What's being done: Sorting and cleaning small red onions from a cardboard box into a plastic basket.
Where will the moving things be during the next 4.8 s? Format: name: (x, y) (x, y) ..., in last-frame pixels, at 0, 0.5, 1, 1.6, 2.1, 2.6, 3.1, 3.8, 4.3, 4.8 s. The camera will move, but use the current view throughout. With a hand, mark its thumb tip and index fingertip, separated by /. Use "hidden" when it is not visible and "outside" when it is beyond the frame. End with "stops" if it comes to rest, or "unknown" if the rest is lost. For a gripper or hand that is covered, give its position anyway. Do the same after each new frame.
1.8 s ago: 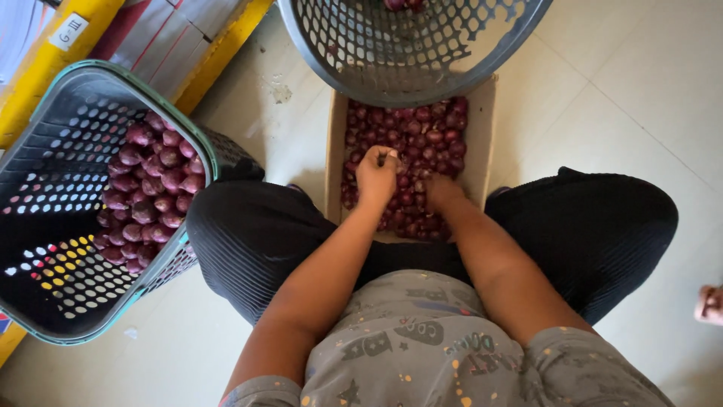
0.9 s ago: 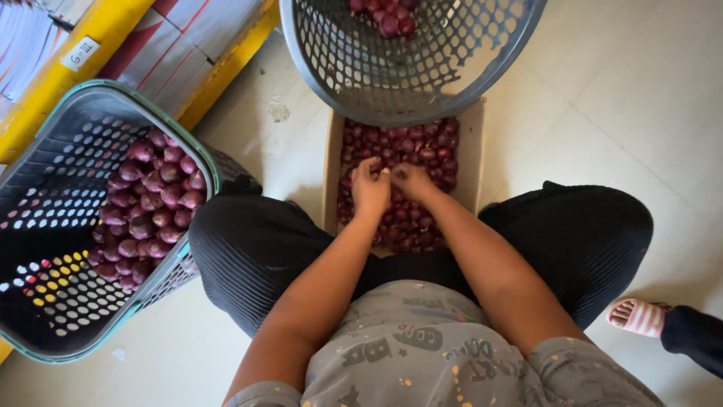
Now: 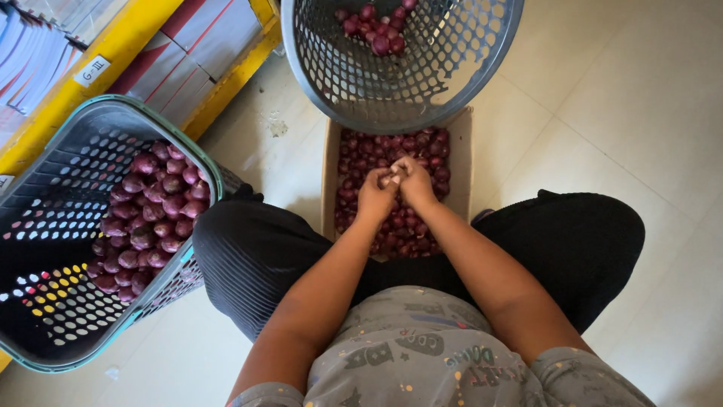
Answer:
small pale onion: (391, 176) (380, 176) (382, 177) (387, 174) (393, 163) (396, 165) (390, 167) (396, 158) (391, 169) (392, 173)
left hand: (398, 177)/(389, 173) (378, 169)/(378, 163) (366, 166)/(370, 171) (384, 167)/(379, 168) (381, 172)/(376, 174) (386, 167)/(379, 169) (382, 169)/(376, 172) (378, 174)/(369, 171) (395, 166)/(386, 162) (382, 165)/(379, 170)
right hand: (394, 167)/(394, 171) (390, 182)/(379, 164) (385, 192)/(376, 174) (388, 183)/(380, 165) (390, 171)/(392, 158) (387, 174)/(393, 158) (391, 173)/(396, 160) (406, 157)/(397, 146) (401, 172)/(389, 156) (393, 173)/(390, 163)

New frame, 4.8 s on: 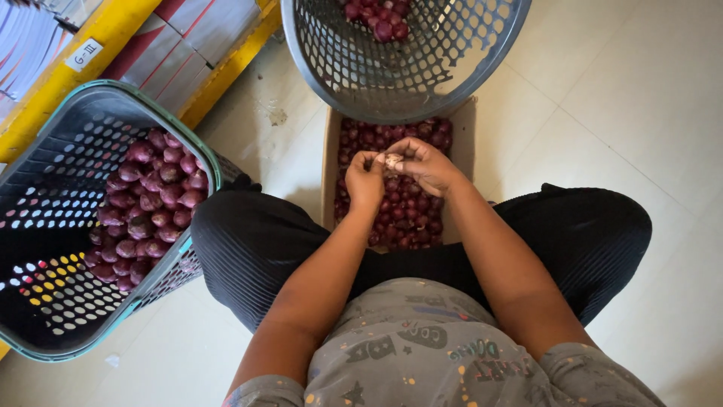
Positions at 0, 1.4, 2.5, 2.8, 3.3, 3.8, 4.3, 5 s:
small pale onion: (393, 162) (393, 157) (409, 102) (393, 45) stops
left hand: (382, 155)/(379, 159) (382, 158)/(380, 158) (391, 165)/(386, 169) (386, 166)/(379, 167) (389, 173)/(382, 173) (393, 175)/(387, 175) (393, 170)/(388, 170) (402, 172)/(390, 152)
right hand: (394, 163)/(390, 153) (396, 153)/(393, 150) (422, 120)/(419, 101) (414, 130)/(404, 120) (414, 239)/(407, 206) (416, 222)/(411, 205) (398, 209)/(398, 198) (407, 143)/(398, 153)

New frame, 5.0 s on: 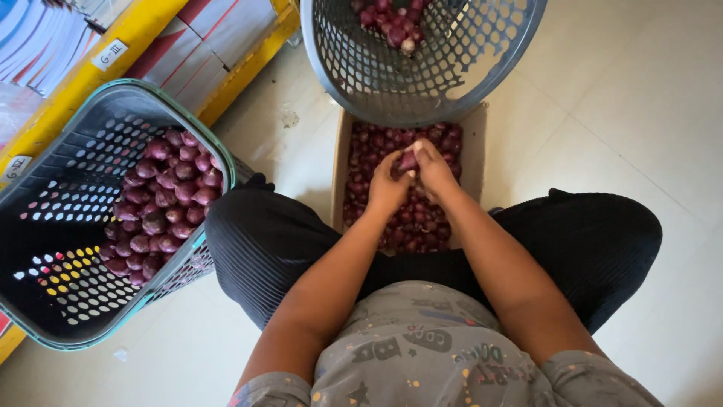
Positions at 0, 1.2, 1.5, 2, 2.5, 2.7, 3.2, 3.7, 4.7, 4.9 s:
oval purple-red onion: (408, 161) (395, 161) (388, 162) (391, 165) (399, 156) (408, 150) (408, 156) (413, 154) (397, 33) (397, 33)
left hand: (411, 171)/(400, 151) (383, 149)/(388, 153) (398, 148)/(388, 150) (375, 154)/(387, 158) (374, 149)/(383, 162) (380, 151)/(383, 153) (390, 151)/(389, 160) (405, 152)/(400, 159) (404, 167)/(400, 162) (402, 168)/(389, 156)
right hand: (417, 142)/(408, 153) (419, 146)/(422, 146) (403, 160)/(409, 165) (398, 165)/(394, 156) (405, 157)/(397, 151) (423, 142)/(413, 142) (422, 147)/(410, 145) (425, 144)/(418, 142) (429, 150)/(424, 147) (437, 179)/(441, 177)

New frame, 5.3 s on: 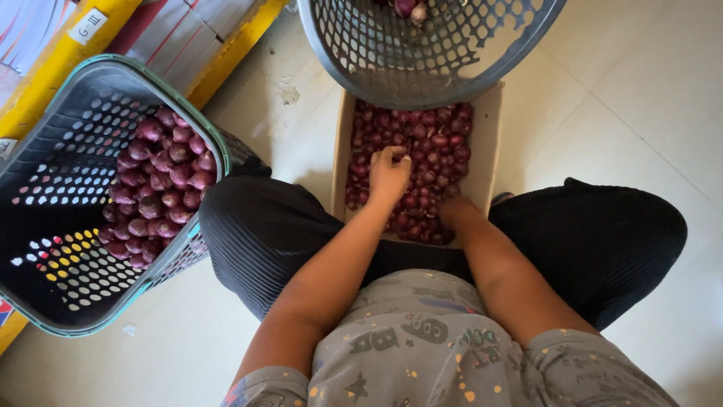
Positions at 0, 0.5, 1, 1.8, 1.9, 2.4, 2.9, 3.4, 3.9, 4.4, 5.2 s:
small red onion: hidden hidden (406, 158) (412, 155) (412, 154) (410, 157) (405, 159) (404, 155) (414, 149) (417, 155) (414, 144)
left hand: (407, 158)/(400, 150) (408, 160)/(401, 156) (406, 158)/(391, 144) (407, 155)/(402, 149) (407, 155)/(402, 149) (405, 153)/(399, 155) (400, 157)/(398, 159) (397, 149)/(399, 157) (403, 141)/(396, 135) (412, 156)/(409, 164) (398, 145)/(405, 164)
right hand: (441, 208)/(442, 197) (429, 214)/(426, 200) (405, 167)/(400, 152) (412, 151)/(412, 151) (411, 152)/(411, 149) (407, 162)/(405, 155) (405, 165)/(405, 158) (412, 154)/(403, 153) (430, 136)/(417, 142) (420, 140)/(415, 147) (419, 150)/(414, 133)

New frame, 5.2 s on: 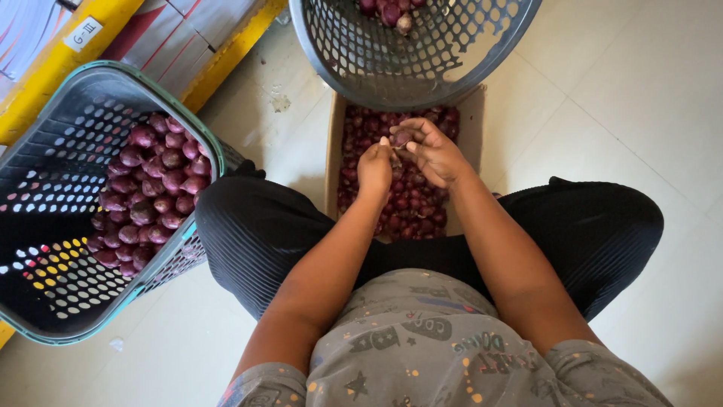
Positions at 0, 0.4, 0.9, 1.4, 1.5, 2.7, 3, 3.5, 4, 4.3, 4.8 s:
small red onion: (402, 137) (400, 140) (401, 143) (405, 145) (401, 146) (393, 152) (394, 152) (372, 144) (445, 96) (419, 23) hidden
left hand: (386, 138)/(393, 157) (396, 139)/(399, 161) (400, 140)/(393, 156) (402, 143)/(399, 143) (394, 142)/(399, 142) (382, 140)/(397, 153) (379, 134)/(402, 152) (380, 139)/(377, 141) (384, 129)/(397, 129) (387, 132)/(399, 135) (380, 135)/(392, 137)
right hand: (407, 142)/(402, 126) (404, 149)/(395, 127) (412, 151)/(396, 124) (417, 145)/(403, 132) (414, 143)/(404, 132) (413, 145)/(415, 136) (427, 135)/(419, 129) (396, 186)/(388, 153) (432, 112)/(459, 71) (453, 111)/(451, 101) (427, 179)/(430, 161)

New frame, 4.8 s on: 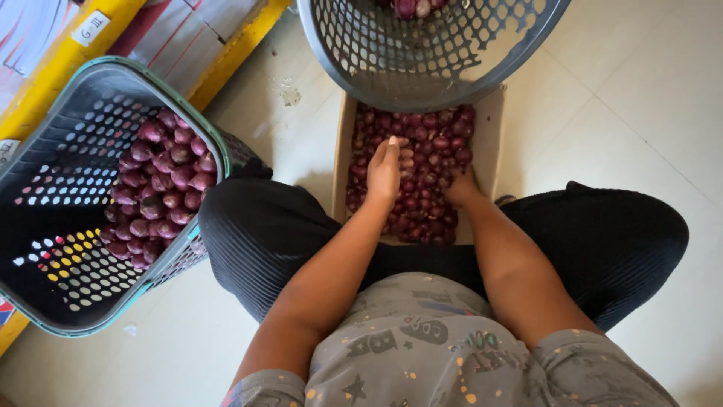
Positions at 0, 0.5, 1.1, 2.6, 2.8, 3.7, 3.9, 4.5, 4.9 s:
left hand: (392, 137)/(405, 139) (391, 138)/(403, 141) (414, 159)/(403, 137) (398, 146)/(396, 140) (400, 147)/(397, 141) (403, 151)/(396, 143) (419, 157)/(405, 132) (406, 145)/(403, 148) (400, 145)/(401, 146)
right hand: (439, 180)/(443, 162) (441, 199)/(450, 172) (411, 141)/(407, 146) (447, 169)/(451, 153) (446, 168)/(440, 138) (422, 135)/(417, 144) (424, 123)/(413, 137) (429, 133)/(417, 141) (417, 139)/(414, 135)

